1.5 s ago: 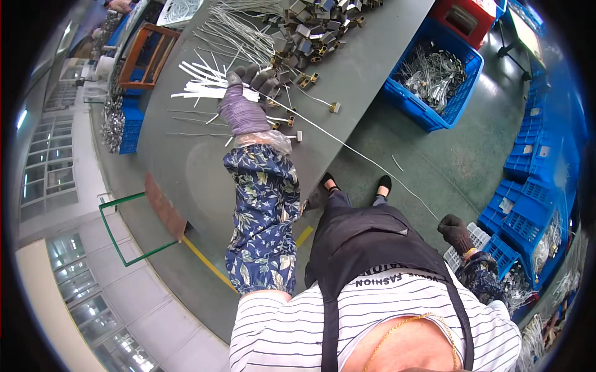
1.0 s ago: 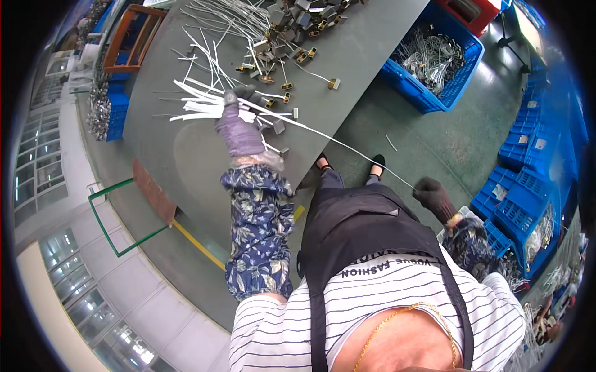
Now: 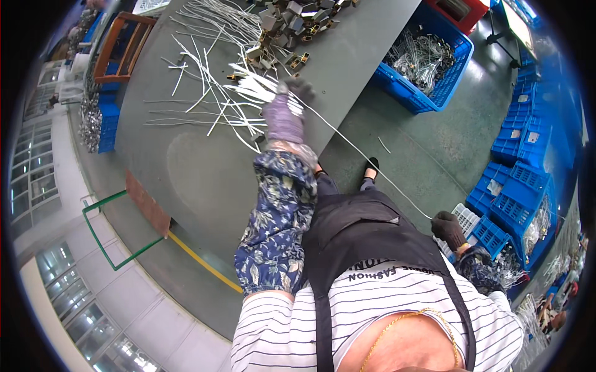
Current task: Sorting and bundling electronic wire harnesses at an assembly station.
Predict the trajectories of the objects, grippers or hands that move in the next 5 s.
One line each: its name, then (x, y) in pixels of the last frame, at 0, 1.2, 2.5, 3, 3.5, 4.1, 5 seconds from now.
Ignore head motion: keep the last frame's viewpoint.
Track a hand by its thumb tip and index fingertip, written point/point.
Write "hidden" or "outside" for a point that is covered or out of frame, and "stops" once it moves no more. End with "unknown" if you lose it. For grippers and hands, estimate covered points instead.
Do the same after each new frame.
bundle of white sleeve tubes: (265, 92) (212, 114) (274, 102) (196, 89) (197, 114) (248, 119) (230, 127)
white wire with metal connector: (354, 147) (316, 144) hidden hidden hidden hidden hidden
white wire with metal connector: hidden hidden (353, 146) (332, 141) (325, 145) (327, 143) hidden
left hand: (281, 80)/(292, 79) (244, 103)/(261, 104) (291, 93)/(304, 96) (214, 74)/(230, 69) (210, 103)/(224, 95) (271, 110)/(289, 113) (248, 119)/(256, 116)
right hand: (433, 220)/(434, 224) (426, 200)/(427, 202) (423, 206)/(423, 208) (433, 207)/(434, 212) (435, 206)/(437, 211) (428, 202)/(429, 207) (289, 85)/(288, 86)

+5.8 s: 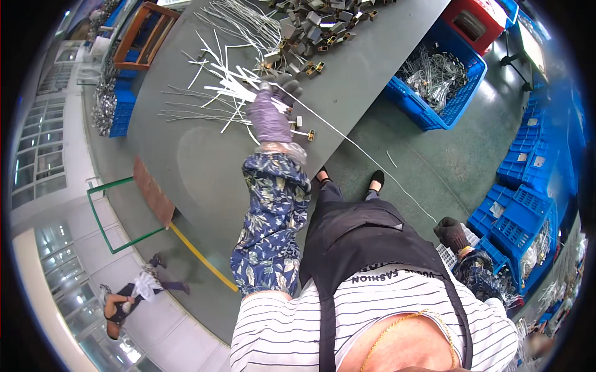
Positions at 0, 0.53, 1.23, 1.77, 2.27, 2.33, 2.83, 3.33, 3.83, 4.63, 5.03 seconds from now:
bundle of white sleeve tubes: (242, 91) (233, 96) (218, 121) (234, 115) (255, 128) (276, 131) (223, 129) (300, 105) (220, 90) (244, 119) (327, 105)
white wire with metal connector: (352, 142) (338, 151) (329, 152) (326, 160) (277, 134) (236, 111) hidden hidden hidden hidden hidden
white wire with metal connector: hidden hidden hidden hidden hidden hidden (314, 59) (353, 146) (341, 140) hidden hidden
white wire with metal connector: hidden hidden hidden hidden hidden hidden hidden hidden hidden (301, 60) (344, 106)
left hand: (264, 83)/(273, 79) (252, 92)/(263, 89) (236, 113)/(248, 111) (258, 117)/(264, 117) (271, 128)/(272, 130) (284, 130)/(284, 133) (230, 131)/(245, 129) (315, 99)/(320, 99) (238, 74)/(250, 72) (265, 124)/(268, 132) (347, 110)/(358, 117)
right hand: (436, 230)/(440, 230) (433, 228)/(438, 228) (433, 219)/(438, 219) (436, 215)/(440, 215) (366, 174)/(368, 170) (335, 160)/(333, 150) (331, 78)/(341, 79) (430, 226)/(432, 237) (433, 221)/(434, 230) (312, 91)/(312, 74) (410, 197)/(411, 197)

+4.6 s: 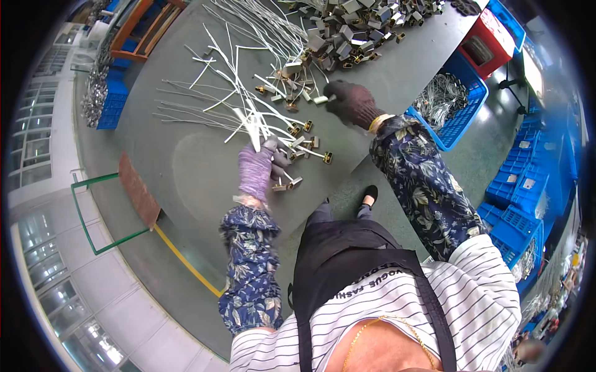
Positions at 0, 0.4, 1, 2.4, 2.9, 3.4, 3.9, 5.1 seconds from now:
bundle of white sleeve tubes: (254, 132) (345, 126) (254, 95) (267, 104) (313, 131) (248, 136) (336, 135) (313, 159)
white wire with metal connector: (321, 73) (362, 130) (357, 169) (364, 172) (348, 158) hidden hidden hidden
white wire with metal connector: hidden hidden hidden hidden hidden hidden (350, 125) (269, 142)
left hand: (277, 141)/(280, 149) (365, 134)/(374, 142) (291, 91)/(302, 94) (297, 96)/(306, 95) (337, 137)/(344, 140) (261, 145)/(263, 151) (351, 140)/(361, 146) (338, 171)/(341, 169)
right hand: (330, 109)/(330, 91) (416, 223)/(416, 223) (426, 250)/(428, 251) (429, 257)/(433, 257) (417, 230)/(417, 229) (325, 93)/(334, 85) (408, 234)/(408, 237) (359, 177)/(347, 159)

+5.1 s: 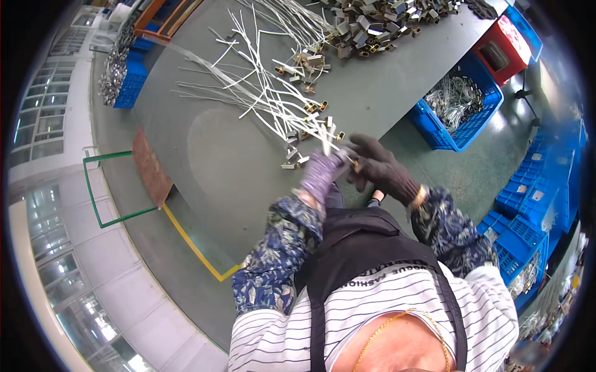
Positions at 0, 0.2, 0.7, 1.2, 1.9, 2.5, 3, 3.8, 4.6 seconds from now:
bundle of white sleeve tubes: (326, 138) (287, 123) (316, 107) (280, 79) (310, 132) (255, 117) (260, 125) (325, 91) (239, 103)
white wire with metal connector: hidden hidden (380, 94) (366, 154) (329, 127) hidden hidden hidden hidden
white wire with metal connector: hidden hidden hidden hidden hidden hidden hidden (370, 147) (331, 177)
left hand: (349, 151)/(352, 151) (294, 132)/(291, 137) (336, 118)/(347, 118) (304, 83)/(314, 82) (355, 145)/(353, 152) (264, 128)/(263, 137) (271, 134)/(276, 145) (342, 98)/(351, 101) (260, 105)/(273, 101)
right hand: (369, 156)/(359, 141) (334, 96)/(337, 103) (381, 130)/(376, 127) (429, 243)/(429, 251) (403, 203)/(404, 210) (321, 133)/(310, 126) (314, 130)/(319, 105) (427, 257)/(432, 255) (433, 243)/(438, 240)

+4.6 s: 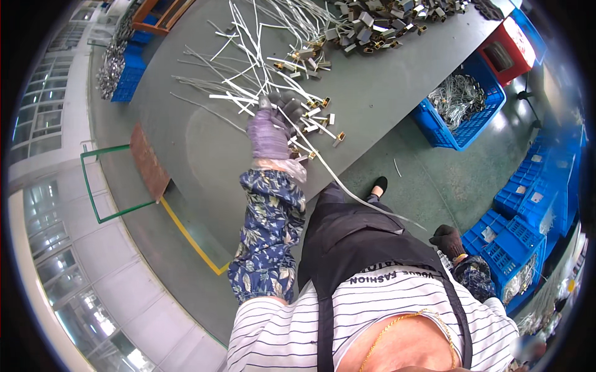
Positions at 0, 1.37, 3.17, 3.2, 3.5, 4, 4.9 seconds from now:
bundle of white sleeve tubes: (240, 99) (248, 118) (318, 107) (336, 116) (273, 112) (254, 110) hidden
white wire with metal connector: (333, 175) (317, 133) hidden hidden hidden hidden hidden
white wire with metal connector: hidden hidden (361, 145) (364, 143) (330, 140) (277, 110) hidden
left hand: (262, 101)/(275, 97) (288, 120)/(299, 113) (346, 102)/(350, 102) (368, 117)/(367, 116) (307, 104)/(318, 114) (261, 117)/(268, 118) (343, 91)/(346, 93)
right hand: (432, 241)/(437, 239) (406, 201)/(408, 204) (429, 237)/(431, 239) (428, 237)/(431, 238) (414, 214)/(417, 214) (305, 77)/(316, 63) (430, 238)/(431, 239)

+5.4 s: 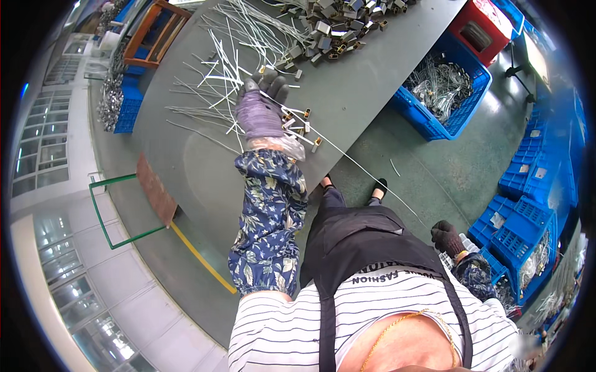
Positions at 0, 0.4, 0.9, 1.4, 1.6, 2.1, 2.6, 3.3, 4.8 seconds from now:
white wire with metal connector: (331, 144) (339, 129) (259, 133) hidden hidden hidden hidden hidden hidden
white wire with metal connector: hidden hidden hidden hidden hidden (298, 65) (349, 137) (324, 148) hidden
single white sleeve tube: hidden hidden hidden hidden hidden (261, 97) (294, 85) (259, 116) hidden
bunch of sleeved wire harnesses: (233, 107) (233, 107) (233, 107) (233, 107) (233, 107) (233, 107) (233, 107) (233, 107) (234, 132)
left hand: (247, 81)/(259, 76) (360, 153)/(366, 152) (279, 137)/(284, 140) (289, 84)/(286, 86) (289, 92)/(286, 94) (267, 106)/(271, 104) (304, 94)/(310, 93) (232, 105)/(237, 103) (283, 132)/(284, 134)
right hand: (433, 231)/(434, 232) (418, 213)/(417, 215) (316, 161)/(317, 153) (302, 82)/(306, 75) (311, 92)/(317, 84) (306, 83)/(307, 79) (421, 234)/(425, 237) (424, 226)/(425, 233) (261, 125)/(275, 117)

